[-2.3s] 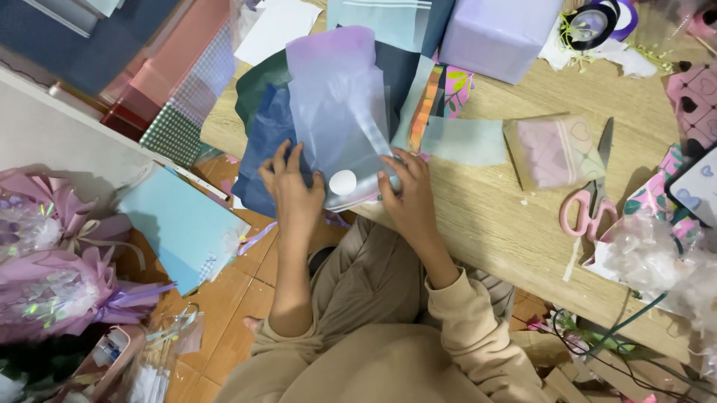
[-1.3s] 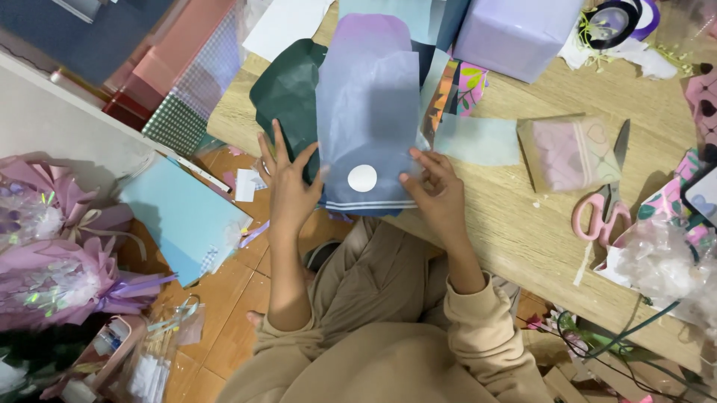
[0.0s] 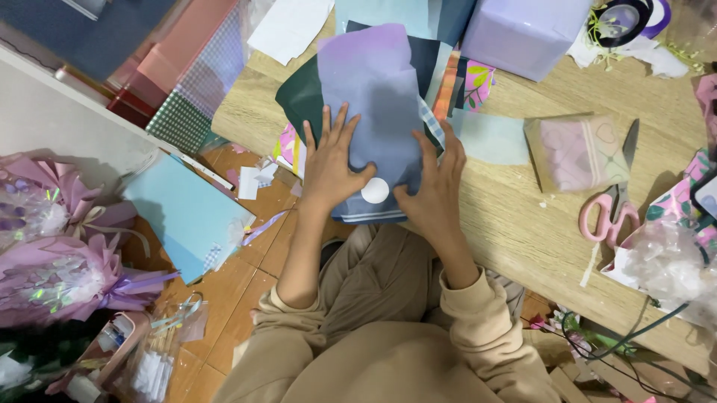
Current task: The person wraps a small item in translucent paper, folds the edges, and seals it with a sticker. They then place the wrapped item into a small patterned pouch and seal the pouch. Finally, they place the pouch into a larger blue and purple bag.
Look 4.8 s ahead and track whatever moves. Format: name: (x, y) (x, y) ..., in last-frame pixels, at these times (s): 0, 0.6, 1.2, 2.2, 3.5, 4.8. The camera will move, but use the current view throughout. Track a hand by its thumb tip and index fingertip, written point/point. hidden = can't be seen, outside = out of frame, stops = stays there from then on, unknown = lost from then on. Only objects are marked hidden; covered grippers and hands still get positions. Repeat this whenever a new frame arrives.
small pink box wrapped in translucent beige paper: (575, 152) (575, 152) (575, 152) (571, 154) (567, 154) (548, 175)
left hand: (373, 168)/(360, 118) (372, 164)/(361, 119) (360, 146)/(363, 121) (528, 168)/(516, 140) (531, 174)/(523, 127) (541, 189)/(516, 167)
right hand: (403, 187)/(414, 133) (379, 124)/(385, 100) (383, 135)/(390, 106) (539, 182)/(623, 143) (572, 172)/(625, 154) (577, 170)/(570, 155)

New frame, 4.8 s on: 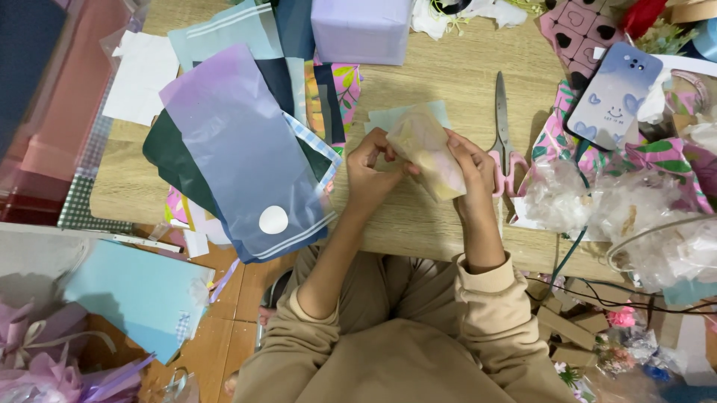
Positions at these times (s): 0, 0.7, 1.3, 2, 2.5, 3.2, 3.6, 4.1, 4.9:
small pink box wrapped in translucent beige paper: (427, 153) (436, 146) (436, 149) (429, 154) (423, 153) (441, 213) (465, 214) (467, 215) (471, 212)
left hand: (422, 170)/(396, 156) (413, 146)/(396, 130) (397, 141)/(397, 141) (401, 144)/(395, 136) (387, 142)/(384, 131) (462, 219)/(447, 174) (473, 219)/(454, 170) (478, 227)/(463, 177) (485, 235)/(472, 177)
right hand: (452, 140)/(445, 127) (459, 135)/(468, 123) (460, 138)/(469, 126) (455, 139)/(459, 130) (465, 145)/(452, 131) (461, 200)/(449, 176) (469, 209)/(479, 194) (485, 210)/(491, 205) (494, 215)/(499, 198)

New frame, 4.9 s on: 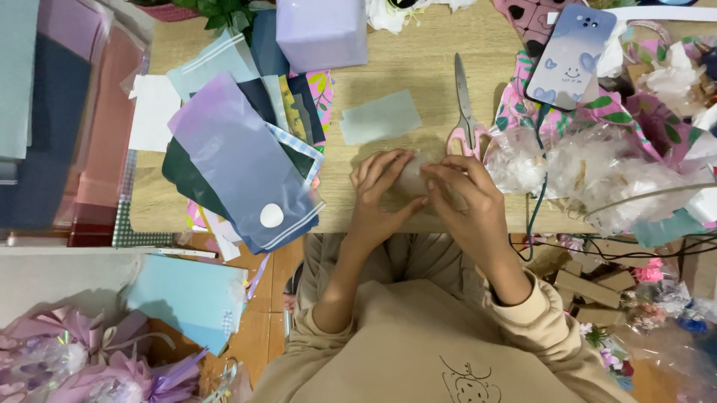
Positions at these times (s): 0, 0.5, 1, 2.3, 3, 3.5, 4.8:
small pink box wrapped in translucent beige paper: (413, 181) (418, 182) (419, 184) (421, 192) (417, 191) (423, 186) (436, 192)
left hand: (432, 200)/(412, 152) (435, 202)/(421, 154) (435, 201)/(422, 157) (397, 197)/(396, 186) (388, 181)/(388, 183) (393, 177)/(390, 169) (422, 195)/(420, 177)
right hand: (428, 181)/(426, 167) (433, 178)/(431, 170) (435, 181)/(435, 177) (417, 221)/(432, 174) (409, 218)/(427, 171) (420, 209)/(431, 166) (427, 211)/(447, 172)

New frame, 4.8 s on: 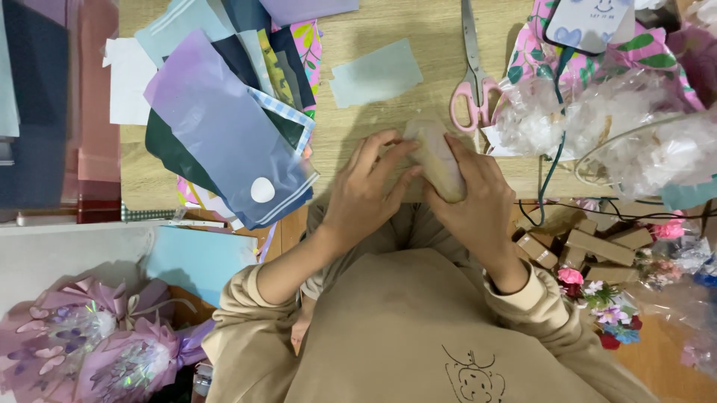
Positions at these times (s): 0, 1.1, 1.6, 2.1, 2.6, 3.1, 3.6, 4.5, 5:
small pink box wrapped in translucent beige paper: (435, 160) (424, 161) (421, 161) (426, 160) (420, 162) (423, 161) (420, 159) (424, 155) (422, 168)
left hand: (418, 166)/(415, 145) (379, 151)/(380, 156) (378, 152)/(377, 147) (385, 156)/(381, 150) (371, 158)/(372, 161) (374, 158)/(374, 160) (377, 155)/(377, 152) (377, 155)/(378, 155) (444, 209)/(416, 132)
right hand: (427, 180)/(448, 136) (415, 189)/(438, 146) (417, 186)/(439, 147) (421, 186)/(442, 147) (413, 189)/(434, 152) (413, 186)/(434, 152) (413, 183)/(433, 149) (417, 175)/(440, 141) (430, 199)/(445, 147)

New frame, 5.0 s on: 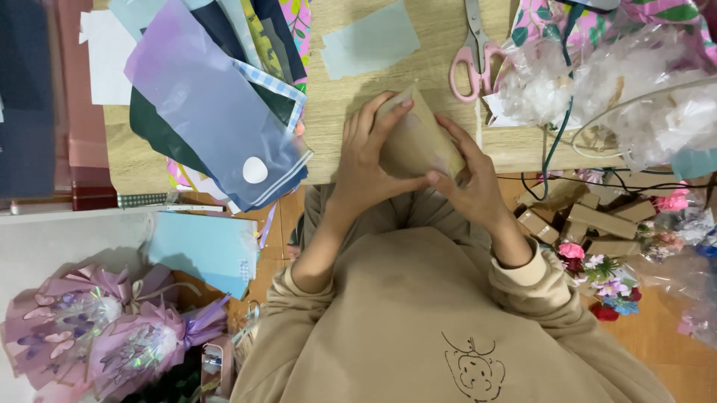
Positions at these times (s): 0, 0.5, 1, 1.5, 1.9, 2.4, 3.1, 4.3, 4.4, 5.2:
small pink box wrapped in translucent beige paper: (419, 139) (408, 137) (414, 143) (412, 142) (395, 154) (387, 153) (390, 159) (391, 163) (390, 162) (393, 150)
left hand: (443, 182)/(412, 98) (437, 182)/(418, 104) (427, 143)/(431, 106) (439, 152)/(408, 98) (419, 159)/(402, 135) (414, 155)/(406, 153) (411, 163)/(411, 168) (413, 165)/(413, 169) (413, 164)/(415, 168) (407, 148)/(410, 152)
right hand: (429, 172)/(444, 116) (431, 160)/(433, 143) (435, 153)/(433, 153) (439, 156)/(440, 157) (420, 165)/(434, 131) (414, 175)/(437, 133) (434, 159)/(430, 141) (438, 160)/(436, 143) (438, 160)/(436, 143) (439, 160)/(430, 153)

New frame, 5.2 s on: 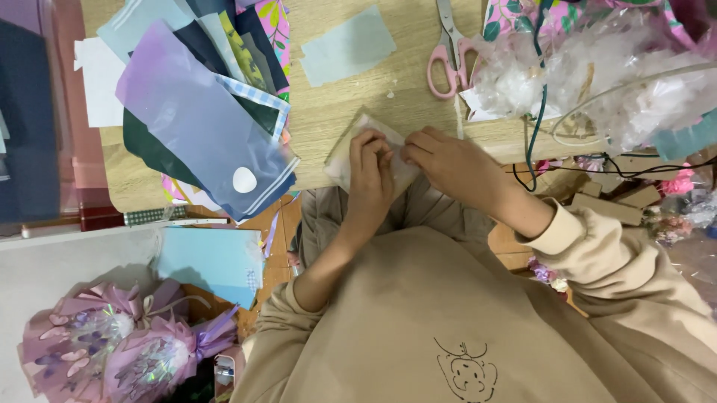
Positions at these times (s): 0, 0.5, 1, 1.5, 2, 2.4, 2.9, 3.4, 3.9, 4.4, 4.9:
small pink box wrapped in translucent beige paper: (373, 154) (377, 144) (384, 151) (386, 154) (391, 145) (426, 152) (439, 153) (438, 161) (424, 155) stops
left hand: (386, 151)/(389, 155) (389, 130)/(399, 129) (401, 132)/(393, 122) (401, 132)/(378, 118) (392, 117)/(370, 110) (434, 128)/(407, 114) (453, 133)/(427, 116) (409, 132)/(407, 112) (397, 149)/(392, 128) (402, 175)/(393, 157) (407, 173)/(399, 158)
right hand: (419, 161)/(411, 155) (433, 159)/(420, 143) (420, 154)/(418, 139) (416, 155)/(422, 156) (407, 196)/(414, 194) (485, 160)/(489, 129) (500, 146)/(525, 110) (457, 163)/(462, 144) (422, 169)/(436, 150) (416, 181)/(435, 176) (419, 176)/(431, 174)

